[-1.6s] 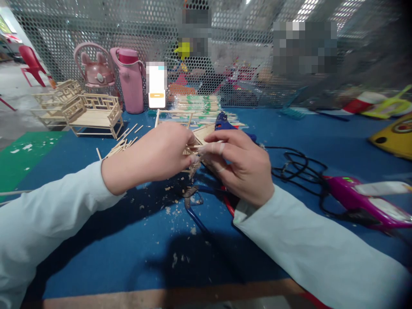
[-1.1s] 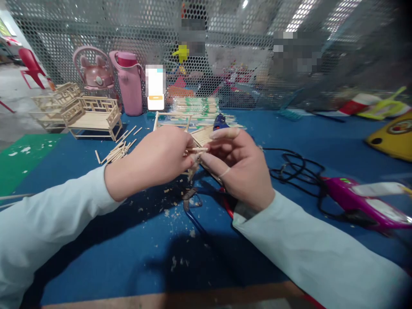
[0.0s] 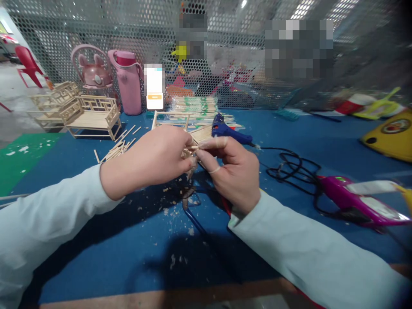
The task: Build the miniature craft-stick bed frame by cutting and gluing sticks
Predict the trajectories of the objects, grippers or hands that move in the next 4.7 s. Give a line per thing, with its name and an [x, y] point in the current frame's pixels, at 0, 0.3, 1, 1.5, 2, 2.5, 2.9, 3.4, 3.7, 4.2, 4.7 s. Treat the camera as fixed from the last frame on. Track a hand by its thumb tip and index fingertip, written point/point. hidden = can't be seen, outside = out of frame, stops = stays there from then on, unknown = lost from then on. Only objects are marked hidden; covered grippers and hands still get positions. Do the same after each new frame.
left hand: [189, 155]/[186, 150] [185, 154]/[200, 128] [189, 152]/[198, 127] [189, 151]/[199, 131] [181, 156]/[199, 131] [163, 131]/[176, 117] [190, 229]/[174, 231] [190, 154]/[199, 116] [193, 155]/[200, 118] [192, 151]/[200, 122] [190, 153]/[201, 123]
right hand: [198, 151]/[198, 150] [198, 151]/[198, 150] [197, 152]/[197, 149] [198, 155]/[194, 150] [199, 155]/[196, 148] [237, 142]/[245, 138] [283, 113]/[279, 124] [219, 128]/[218, 114] [204, 158]/[209, 126] [197, 154]/[203, 130] [193, 151]/[202, 134]

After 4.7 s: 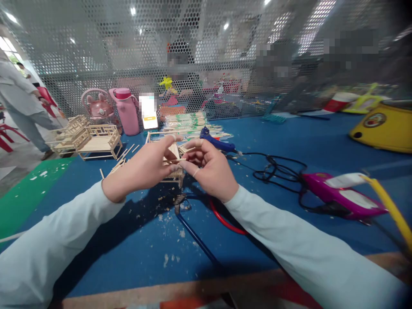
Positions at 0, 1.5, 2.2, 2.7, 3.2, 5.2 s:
blue hot glue gun: [214, 140] [214, 140] [209, 140] [213, 141] [242, 126] hidden
left hand: [178, 165]/[184, 140] [174, 165]/[184, 146] [143, 137]/[144, 120] [143, 180]/[143, 165] [145, 183]/[145, 164] [149, 189]/[149, 168]
right hand: [180, 163]/[185, 148] [179, 167]/[185, 148] [219, 150]/[212, 139] [210, 148]/[215, 136] [240, 124]/[237, 131] unknown

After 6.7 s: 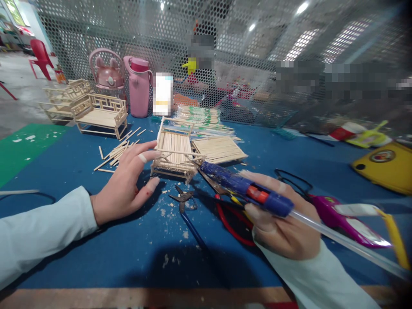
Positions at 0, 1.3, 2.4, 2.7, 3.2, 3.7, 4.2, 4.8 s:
blue hot glue gun: [246, 189] hidden [231, 143] stops
left hand: [155, 179]/[162, 157] [155, 178]/[162, 154] [179, 182]/[180, 189] [176, 182]/[181, 185] [180, 183]/[184, 181] [184, 185]/[192, 180] [207, 211]/[197, 208] [194, 203]/[188, 211]

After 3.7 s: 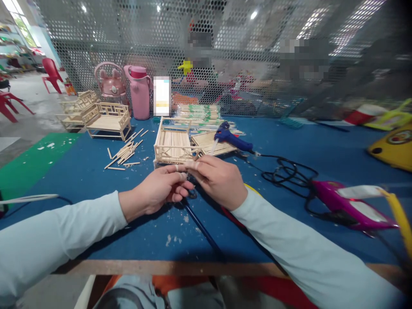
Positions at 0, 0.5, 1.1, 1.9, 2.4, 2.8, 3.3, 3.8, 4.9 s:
blue hot glue gun: [229, 137] [229, 137] [229, 137] [229, 137] [229, 137] [229, 137] [229, 137] [229, 137] [245, 185]
short wooden stick piece: hidden [193, 186] [192, 187] [196, 157] [195, 156] [197, 161] [197, 172] [188, 207] [184, 202]
left hand: [185, 177]/[192, 173] [203, 195]/[196, 195] [192, 190]/[188, 198] [183, 176]/[181, 169] [183, 160]/[200, 124] [188, 161]/[194, 143] [194, 170]/[189, 159] [187, 206]/[179, 212] [182, 202]/[179, 207]
right hand: [189, 168]/[187, 169] [199, 188]/[194, 193] [195, 186]/[197, 179] [203, 158]/[204, 164] [201, 155]/[205, 164] [204, 159]/[207, 165] [202, 170]/[201, 170] [239, 143]/[234, 130] [241, 193]/[242, 174]

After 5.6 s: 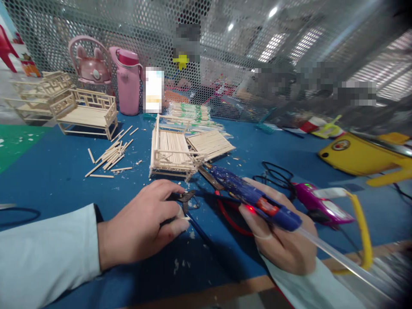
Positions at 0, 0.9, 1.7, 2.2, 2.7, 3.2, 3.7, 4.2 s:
blue hot glue gun: [252, 197] [249, 197] [249, 198] [249, 197] [245, 197] [240, 194] [254, 201] [249, 196]
right hand: [239, 203]/[240, 177] [236, 204]/[237, 178] [233, 203]/[233, 180] [231, 201]/[233, 177] [228, 200]/[231, 178] [227, 199]/[228, 178] [240, 204]/[242, 181] [237, 200]/[237, 178]

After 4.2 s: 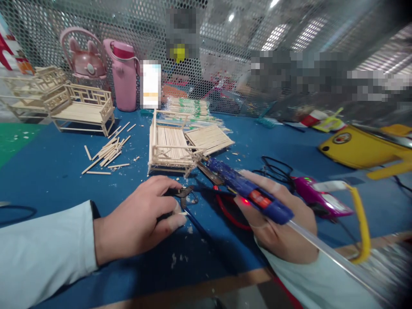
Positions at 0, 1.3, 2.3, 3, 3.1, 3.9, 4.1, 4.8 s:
blue hot glue gun: [248, 190] [260, 197] [229, 134] stops
short wooden stick piece: [183, 213] [182, 212] [197, 188] [201, 184] [200, 184] [199, 157] stops
left hand: [182, 217]/[174, 221] [181, 215]/[174, 221] [194, 188]/[180, 204] [200, 184]/[187, 200] [201, 183]/[189, 199] [183, 166]/[197, 122] [178, 159]/[198, 107] [187, 159]/[196, 138]
right hand: [236, 195]/[236, 173] [246, 195]/[248, 173] [206, 189]/[208, 190] [214, 181]/[206, 186] [212, 181]/[206, 186] [207, 159]/[209, 166] [208, 157]/[208, 167] [205, 159]/[208, 167]

